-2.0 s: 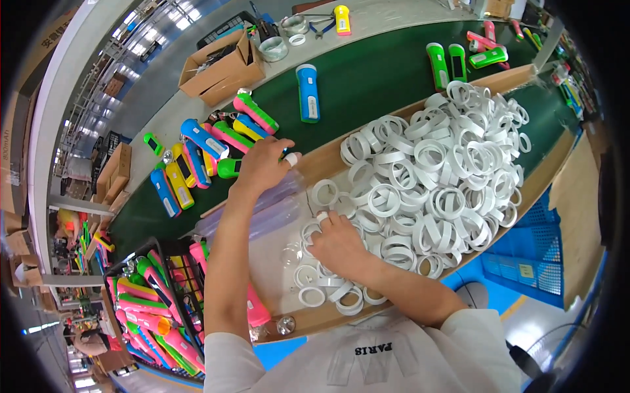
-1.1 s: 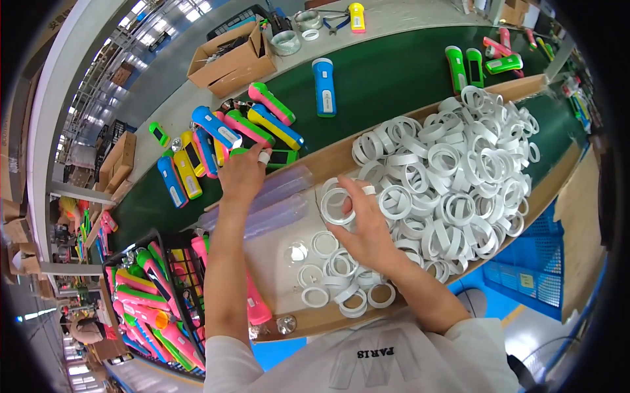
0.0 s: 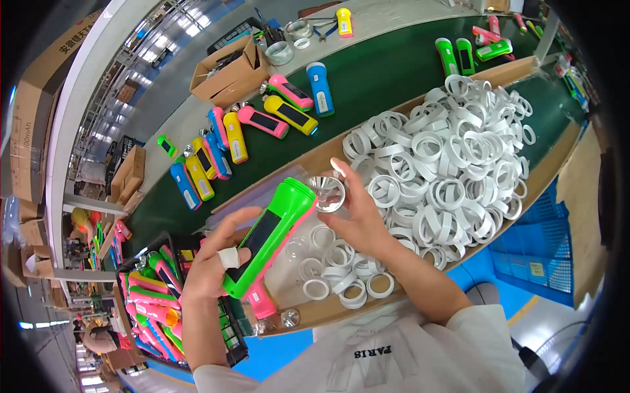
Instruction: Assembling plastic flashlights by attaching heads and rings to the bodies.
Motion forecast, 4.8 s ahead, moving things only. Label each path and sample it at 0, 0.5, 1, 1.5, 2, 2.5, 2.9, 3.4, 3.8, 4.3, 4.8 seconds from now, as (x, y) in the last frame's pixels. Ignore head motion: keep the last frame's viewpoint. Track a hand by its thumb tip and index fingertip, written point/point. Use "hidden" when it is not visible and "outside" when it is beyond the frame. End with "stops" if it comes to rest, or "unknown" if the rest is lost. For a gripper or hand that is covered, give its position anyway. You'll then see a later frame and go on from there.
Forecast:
green and pink flashlight: (269, 238) (262, 261) (257, 267) (271, 266) (297, 335) (312, 289) (311, 319) (314, 338) (312, 272) (316, 306) (331, 251)
white plastic ring: (328, 194) (317, 207) (311, 219) (320, 246) hidden hidden hidden hidden (339, 244) hidden hidden
left hand: (251, 258)/(255, 209) (230, 269)/(263, 233) (223, 274)/(256, 237) (251, 297)/(256, 263) (297, 349)/(297, 314) (294, 304)/(300, 284) (310, 339)/(320, 301) (315, 359)/(326, 315) (309, 290)/(303, 254) (322, 324)/(319, 295) (315, 282)/(341, 249)
right hand: (323, 218)/(333, 163) (320, 231)/(319, 175) (313, 243)/(307, 188) (328, 264)/(306, 225) (340, 368)/(308, 347) (329, 274)/(312, 249) (334, 331)/(308, 307) (333, 374)/(316, 353) (327, 225)/(311, 235) (328, 276)/(320, 263) (346, 202)/(335, 221)

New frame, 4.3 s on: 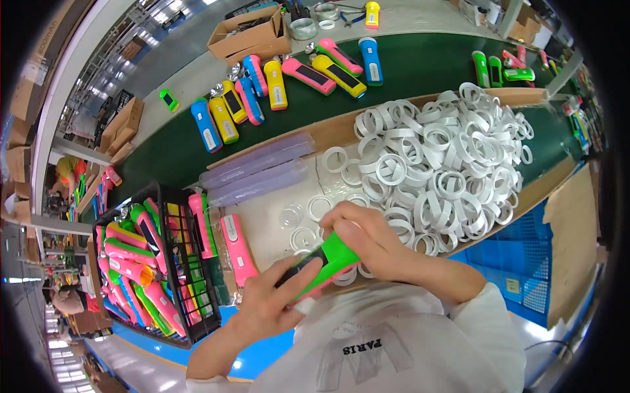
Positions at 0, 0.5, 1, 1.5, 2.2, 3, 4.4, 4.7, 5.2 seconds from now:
green and blue flashlight: (371, 62) (371, 62) (371, 62) (371, 62) (371, 62) (371, 62) (371, 62) (410, 44) (403, 47)
green and pink flashlight: (320, 267) (338, 214) (344, 221) (362, 251) (345, 223) (424, 85) (369, 106) (476, 67) (476, 67)
yellow and blue flashlight: (339, 76) (339, 76) (339, 76) (339, 76) (339, 76) (339, 76) (339, 76) (339, 76) (367, 57)
white plastic ring: hidden hidden hidden (372, 208) (357, 179) (447, 69) (385, 81) (434, 66) (481, 57)
pink flashlight with black panel: (309, 76) (309, 76) (309, 76) (309, 76) (309, 76) (309, 76) (309, 76) (309, 76) (340, 42)
yellow flashlight: (276, 84) (276, 84) (276, 84) (276, 84) (276, 84) (276, 84) (276, 84) (276, 84) (327, 38)
pink and blue flashlight: (256, 76) (256, 76) (256, 76) (256, 76) (256, 76) (256, 76) (256, 76) (256, 76) (316, 29)
blue and pink flashlight: (249, 101) (249, 101) (249, 101) (249, 101) (249, 101) (249, 101) (249, 101) (249, 101) (303, 47)
yellow and pink flashlight: (233, 102) (233, 102) (233, 102) (233, 102) (233, 102) (233, 102) (233, 102) (233, 102) (288, 49)
left hand: (313, 295)/(319, 260) (310, 251)/(345, 217) (326, 255)/(338, 218) (372, 293)/(372, 267) (348, 254)/(352, 232) (398, 92)/(403, 103) (362, 154)/(349, 123) (398, 54)/(395, 45) (359, 91)/(348, 87)
right hand: (337, 236)/(324, 226) (354, 173)/(339, 191) (355, 172)/(346, 195) (376, 215)/(366, 202) (390, 167)/(362, 165) (351, 196)/(357, 184) (371, 177)/(386, 150) (335, 217)/(342, 213) (346, 220)/(345, 210)

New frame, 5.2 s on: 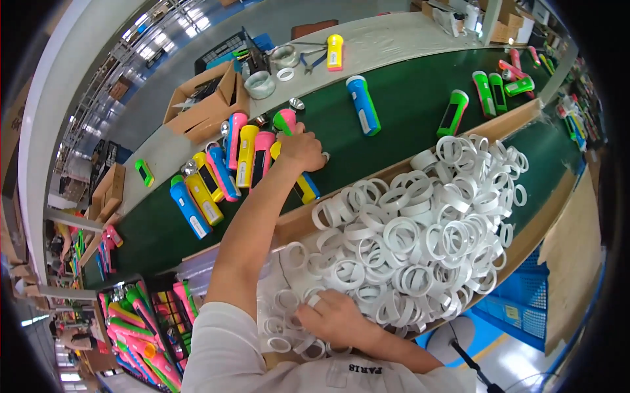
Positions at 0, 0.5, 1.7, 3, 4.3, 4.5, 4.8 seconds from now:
pink and green flashlight: (292, 136) hidden (203, 240) (215, 330) outside (267, 357) (276, 342)
yellow and blue flashlight: (297, 174) (243, 204) (263, 199) stops
white plastic ring: hidden (273, 278) (268, 294) (257, 334) (288, 347) (293, 349) (297, 340)
pink flashlight with black panel: (262, 158) (202, 197) (225, 193) stops
yellow flashlight: (246, 155) (201, 176) (226, 169) stops
pink and blue flashlight: (235, 140) (202, 154) (216, 154) stops
blue and pink flashlight: (222, 173) (182, 188) (180, 209) stops
yellow and pink flashlight: (209, 177) (172, 191) (168, 215) stops
yellow and green flashlight: (204, 199) (172, 228) (195, 231) stops
left hand: (324, 156)/(313, 150) (255, 182)/(248, 176) (265, 245)/(258, 227) (210, 340)/(199, 305) (262, 388)/(260, 366) (259, 347)/(264, 334) (281, 334)/(268, 306)
right hand: (309, 317)/(306, 311) (299, 280)/(295, 265) (290, 282)/(295, 239) (280, 306)/(268, 268) outside/(279, 387) (300, 291)/(283, 290) (304, 273)/(296, 286)

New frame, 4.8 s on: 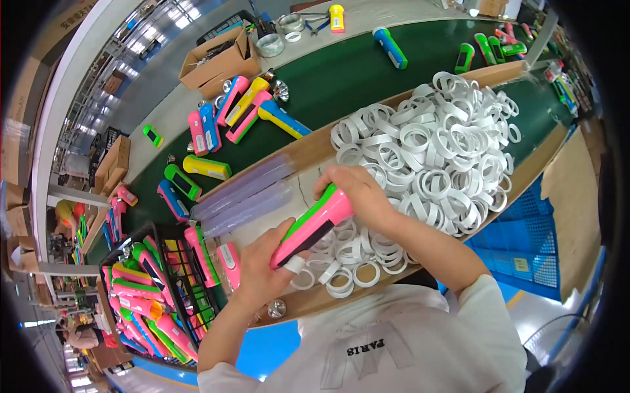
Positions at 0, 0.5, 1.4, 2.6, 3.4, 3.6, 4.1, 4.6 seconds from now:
pink and green flashlight: (312, 226) (332, 201) (339, 222) (362, 65) stops
yellow and blue flashlight: (283, 119) (283, 119) (283, 119) (283, 119) (283, 119) (283, 119) (303, 95) (273, 179)
white plastic ring: (342, 191) (365, 132) (355, 178) (360, 41) stops
white plastic ring: hidden hidden hidden (314, 189) (318, 173) (321, 171) (327, 163) (329, 155)
clear plastic lens: hidden hidden hidden hidden (316, 172) (321, 171) (327, 163) (329, 155)
left hand: (305, 255)/(292, 219) (302, 232)/(324, 225) (342, 262)/(325, 232) (289, 138)/(297, 127) (306, 168)/(303, 165) (281, 151)/(282, 147) (324, 102)/(314, 102) (229, 226)/(263, 203)
right hand: (330, 168)/(319, 194) (337, 167)/(325, 149) (346, 191)/(349, 172) (313, 208)/(313, 188) (314, 194)/(326, 144) (315, 195)/(327, 145) (322, 185)/(334, 136) (319, 177)/(344, 126)

